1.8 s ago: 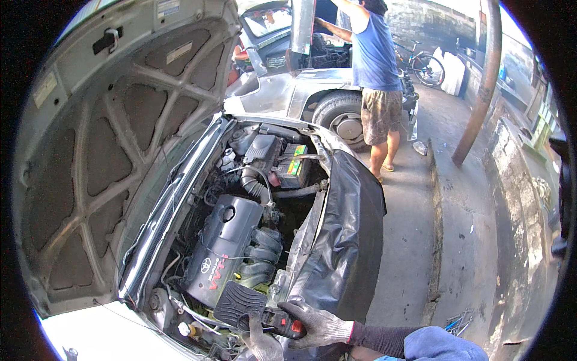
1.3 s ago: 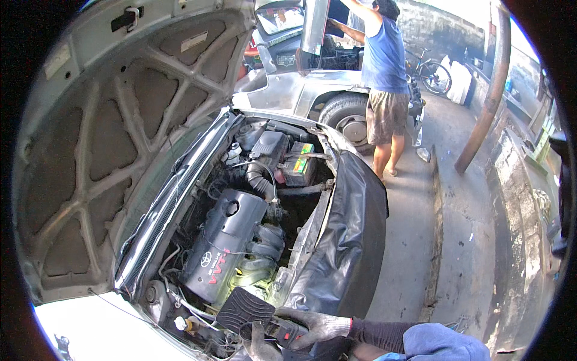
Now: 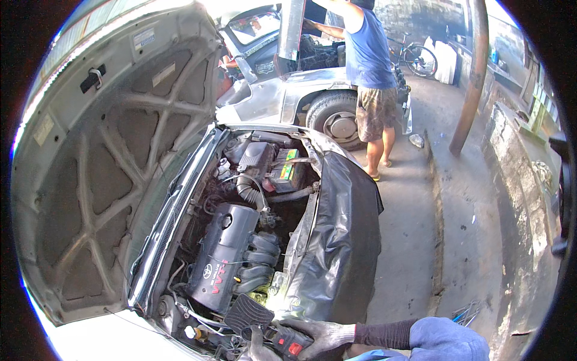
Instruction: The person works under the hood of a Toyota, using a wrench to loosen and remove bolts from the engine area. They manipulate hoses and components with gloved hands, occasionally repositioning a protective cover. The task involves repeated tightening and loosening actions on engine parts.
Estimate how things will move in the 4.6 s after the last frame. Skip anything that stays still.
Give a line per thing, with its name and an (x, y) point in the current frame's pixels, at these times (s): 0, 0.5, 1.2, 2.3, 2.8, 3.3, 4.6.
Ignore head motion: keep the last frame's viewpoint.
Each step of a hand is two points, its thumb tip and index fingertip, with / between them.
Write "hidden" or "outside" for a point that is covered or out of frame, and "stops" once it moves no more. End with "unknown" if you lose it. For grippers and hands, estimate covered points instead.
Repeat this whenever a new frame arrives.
black cordless work light: (265, 325) (265, 307) (255, 319) (266, 316) (255, 316) (252, 320) (203, 304)
left hand: (252, 329)/(266, 324) (273, 316)/(276, 310) (206, 355)/(202, 351) (187, 330)/(180, 324) (189, 322)/(183, 315) (194, 321)/(187, 314) (163, 291)/(158, 286)
right hand: outside/(283, 322) (299, 333)/(288, 298) (279, 340)/(263, 315) (284, 343)/(274, 314) (273, 340)/(261, 311) (274, 339)/(258, 311) (219, 320)/(205, 298)

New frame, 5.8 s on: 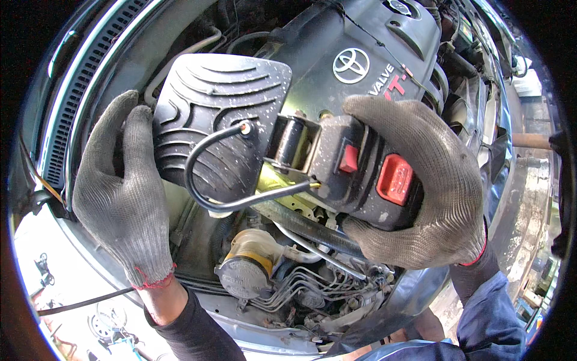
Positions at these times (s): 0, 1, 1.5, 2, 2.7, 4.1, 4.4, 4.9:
black cordless work light: (275, 144) (299, 143) (381, 178) (412, 237) (416, 279) (396, 272) (399, 278) (401, 276)
left hand: (138, 117)/(129, 101) (163, 123)/(153, 108) (166, 103)/(149, 89) (274, 241)/(254, 220) (302, 286)/(281, 254) (296, 295)/(280, 259) (319, 297)/(307, 258) (359, 275)/(339, 250)
right hand: (374, 214)/(358, 104) (397, 216)/(391, 118) (434, 245)/(458, 176) (446, 270)/(480, 227) (437, 281)/(469, 248) (424, 271)/(448, 246) (427, 272)/(453, 249) (440, 268)/(453, 246)

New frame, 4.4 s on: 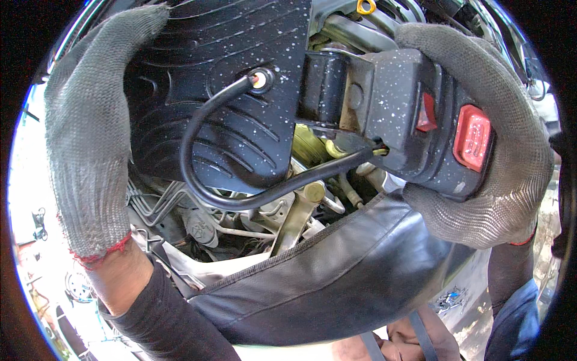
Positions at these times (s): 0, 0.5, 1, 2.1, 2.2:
black cordless work light: (298, 104) (301, 98) (292, 52) (357, 36) (351, 34)
left hand: (114, 46)/(135, 24) (167, 26)/(168, 19) (160, 10)/(171, 8) (73, 88)/(96, 69) (72, 89)/(95, 70)
right hand: (414, 194)/(426, 47) (441, 180)/(423, 41) (436, 150)/(410, 16) (442, 137)/(431, 7) (440, 137)/(427, 6)

